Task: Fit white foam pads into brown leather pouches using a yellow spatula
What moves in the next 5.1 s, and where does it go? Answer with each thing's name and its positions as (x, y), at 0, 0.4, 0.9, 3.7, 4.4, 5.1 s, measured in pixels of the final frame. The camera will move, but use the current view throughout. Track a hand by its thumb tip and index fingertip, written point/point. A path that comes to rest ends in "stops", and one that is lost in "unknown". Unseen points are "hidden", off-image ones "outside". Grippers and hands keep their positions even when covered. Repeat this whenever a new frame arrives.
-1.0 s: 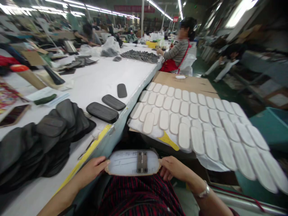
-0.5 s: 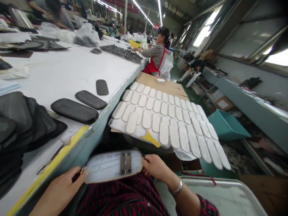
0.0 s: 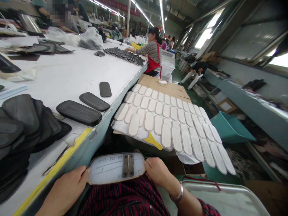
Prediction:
brown leather pouch on oval form: (117, 168) (118, 168) (118, 170) (118, 165) (107, 184) (116, 174)
white oval foam pad: (134, 124) (134, 124) (134, 124) (141, 121) (111, 153) (116, 171)
left hand: (88, 171)/(86, 178) (90, 169)/(84, 178) (98, 160)/(99, 166) (91, 156)/(89, 152) (98, 149)/(97, 146) (95, 173)/(95, 163)
right hand: (146, 161)/(148, 172) (145, 161)/(146, 168) (141, 154)/(142, 159) (140, 124)/(141, 123) (128, 185)/(125, 138) (129, 188)/(125, 158)

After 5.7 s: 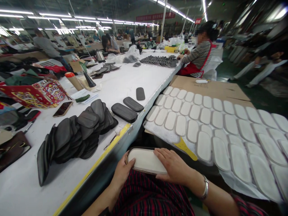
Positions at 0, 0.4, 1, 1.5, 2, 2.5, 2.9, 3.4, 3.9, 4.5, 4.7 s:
left hand: (134, 158)/(131, 150) (147, 169)/(154, 159) (154, 182)/(163, 162) (151, 177)/(163, 162) (150, 175)/(163, 166) (150, 175)/(162, 168) (150, 187)/(162, 164) (153, 185)/(157, 159) (129, 152)/(127, 156) (131, 152)/(128, 153) (135, 148)/(134, 139)
right hand: (159, 179)/(153, 152) (158, 180)/(153, 152) (193, 153)/(183, 147) (174, 170)/(178, 176) (181, 164)/(180, 173) (181, 169)/(180, 174) (178, 164)/(178, 170) (171, 162)/(176, 169) (171, 161)/(174, 168) (171, 163)/(177, 168) (172, 160)/(173, 157)

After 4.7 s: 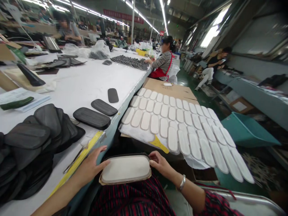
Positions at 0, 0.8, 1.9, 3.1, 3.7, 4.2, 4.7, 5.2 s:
left hand: (109, 160)/(108, 149) (127, 158)/(133, 154) (125, 159)/(133, 154) (111, 162)/(118, 157) (111, 161)/(117, 158) (129, 188)/(132, 181) (129, 183)/(132, 181) (125, 178)/(124, 161)
right hand: (149, 162)/(150, 158) (147, 154)/(141, 154) (142, 157)/(140, 154) (129, 166)/(124, 155) (126, 171)/(121, 158) (149, 185)/(143, 182) (146, 178)/(145, 180) (142, 183)/(138, 160)

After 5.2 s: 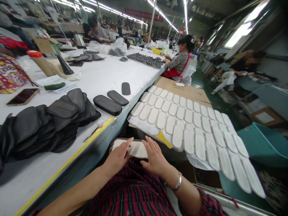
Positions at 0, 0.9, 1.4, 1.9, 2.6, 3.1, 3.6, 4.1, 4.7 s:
yellow spatula: (163, 139) (163, 139) (163, 139) (163, 139) (163, 139) (163, 139) (162, 136) (160, 141) (157, 150)
left hand: (130, 153)/(131, 139) (118, 152)/(111, 135) (130, 161)/(134, 150) (140, 156)/(140, 157) (139, 161)/(140, 155) (143, 157)/(142, 145) (145, 162)/(146, 140) (148, 143)/(147, 137) (150, 141)/(151, 139)
right hand: (143, 160)/(143, 142) (120, 159)/(124, 138) (141, 152)/(141, 141) (147, 157)/(147, 158) (146, 159)/(144, 159) (159, 146)/(159, 141) (165, 141)/(166, 136) unknown

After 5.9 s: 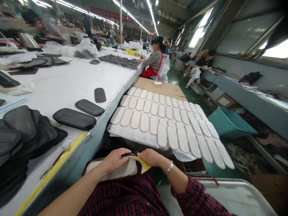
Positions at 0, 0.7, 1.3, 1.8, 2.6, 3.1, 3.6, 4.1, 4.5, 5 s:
brown leather pouch on oval form: (112, 169) (109, 168) (108, 169) (109, 167) (111, 169) (112, 171) (111, 172) (110, 170) (105, 173) (109, 172)
white oval foam pad: (112, 169) (110, 167) (109, 168) (110, 165) (111, 167) (112, 170) (111, 171) (110, 169) (105, 171) (110, 170)
yellow spatula: (144, 164) (144, 165) (141, 163) (144, 156) (127, 151) (97, 153) (105, 157) (95, 185) (83, 215) (73, 214)
left hand: (128, 158)/(132, 152) (128, 182)/(131, 147) (132, 177)/(131, 145) (123, 180)/(122, 147) (74, 166)/(78, 155) (73, 167)/(91, 161) (81, 167)/(91, 160) (85, 166)/(93, 159) (56, 175)/(88, 161) (73, 163)/(93, 159)
right hand: (138, 153)/(143, 159) (140, 155)/(141, 161) (138, 152)/(139, 159) (143, 148)/(144, 154) (120, 144)/(126, 148) (83, 158)/(93, 154) (90, 160)/(99, 159) unknown

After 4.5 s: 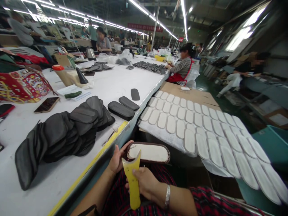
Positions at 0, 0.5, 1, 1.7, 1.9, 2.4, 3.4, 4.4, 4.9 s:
brown leather pouch on oval form: (147, 154) (150, 154) (154, 156) (150, 153) (150, 152) (148, 153) (150, 156) stops
white oval foam pad: (148, 152) (150, 153) (154, 155) (150, 151) (150, 151) (148, 152) (150, 154) stops
yellow spatula: (133, 179) (128, 174) (135, 173) (166, 171) (165, 170) (149, 172) (60, 185) (61, 181) (61, 181)
left hand: (117, 144)/(133, 142) (126, 140)/(136, 142) (142, 143)/(138, 147) (128, 140)/(136, 141) (130, 140)/(136, 140) (126, 153)/(123, 143) (45, 183)/(42, 185) (28, 180)/(9, 179) (0, 192)/(7, 186)
right hand: (131, 167)/(130, 172) (132, 164)/(128, 170) (136, 163)/(132, 169) (165, 168)/(169, 177) (164, 167)/(167, 177) (152, 169)/(150, 178) (169, 150)/(162, 150) unknown

